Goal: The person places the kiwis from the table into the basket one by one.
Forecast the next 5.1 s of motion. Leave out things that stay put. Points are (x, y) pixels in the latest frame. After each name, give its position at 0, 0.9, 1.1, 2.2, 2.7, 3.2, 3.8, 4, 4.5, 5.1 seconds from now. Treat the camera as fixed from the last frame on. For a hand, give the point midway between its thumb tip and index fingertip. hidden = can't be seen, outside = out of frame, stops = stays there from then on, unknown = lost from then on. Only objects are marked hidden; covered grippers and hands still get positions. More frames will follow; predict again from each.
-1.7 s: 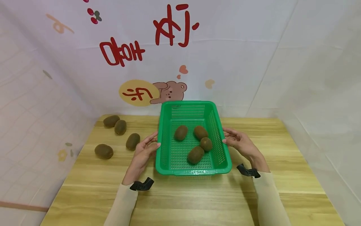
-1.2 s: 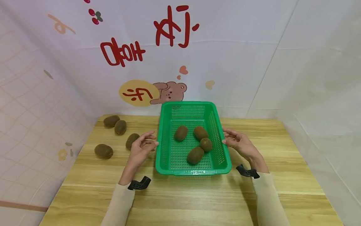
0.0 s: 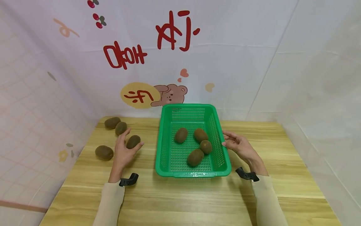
brown kiwi: (133, 142) (133, 142) (133, 142) (141, 137) (144, 132) (149, 129) (164, 130) (168, 132) (181, 163) (181, 163)
left hand: (135, 136) (133, 141) (133, 141) (140, 136) (143, 131) (150, 128) (165, 129) (170, 131) (168, 130) (156, 126)

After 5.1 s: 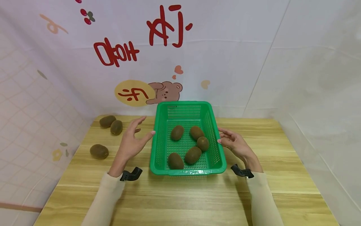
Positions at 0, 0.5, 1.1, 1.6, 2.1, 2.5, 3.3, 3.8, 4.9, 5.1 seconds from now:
brown kiwi: (99, 151) (99, 151) (99, 151) (99, 151) (99, 151) (99, 151) (108, 147) (117, 142) (134, 132) (138, 131)
left hand: (150, 125) (134, 125) (122, 132) (106, 137) (100, 144) (102, 148) (110, 142) (120, 138) (137, 129) (141, 128)

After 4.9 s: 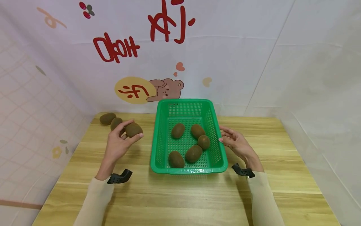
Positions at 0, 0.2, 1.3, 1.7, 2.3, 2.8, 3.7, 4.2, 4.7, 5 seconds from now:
brown kiwi: (134, 131) (138, 129) (163, 131) (184, 142) stops
left hand: (138, 127) (142, 126) (170, 129) (165, 127) (151, 119) (136, 118) (121, 120) (116, 122) (115, 124) (115, 125)

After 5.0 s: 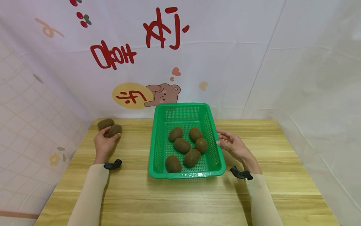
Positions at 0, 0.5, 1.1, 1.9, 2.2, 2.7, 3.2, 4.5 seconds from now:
brown kiwi: (115, 131) (120, 129) (126, 125) (134, 120) (137, 119) (145, 116) (152, 113) (171, 125)
left hand: (113, 130) (119, 128) (125, 124) (134, 120) (137, 118) (144, 116) (152, 113) (154, 110)

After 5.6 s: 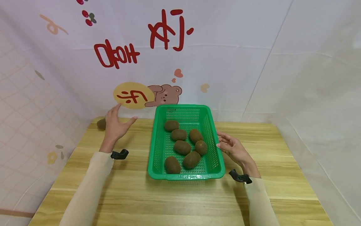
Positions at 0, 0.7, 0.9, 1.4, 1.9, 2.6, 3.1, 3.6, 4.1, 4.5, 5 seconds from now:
brown kiwi: (104, 124) (104, 124) (104, 124) (104, 124) (106, 123) (107, 123) (111, 122) (119, 119) (125, 118) (132, 117) (143, 118)
left hand: (127, 111) (113, 113) (109, 114) (103, 118) (104, 121) (105, 122) (110, 121) (117, 118) (123, 117) (131, 117) (142, 118)

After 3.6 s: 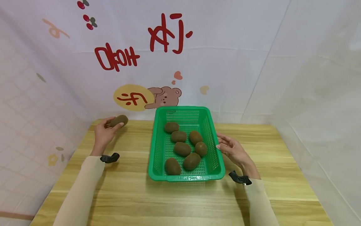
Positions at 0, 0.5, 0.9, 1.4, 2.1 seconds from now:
brown kiwi: (119, 121) (126, 120) (132, 119) (143, 120) (157, 125)
left hand: (117, 120) (124, 119) (131, 119) (143, 120) (156, 125)

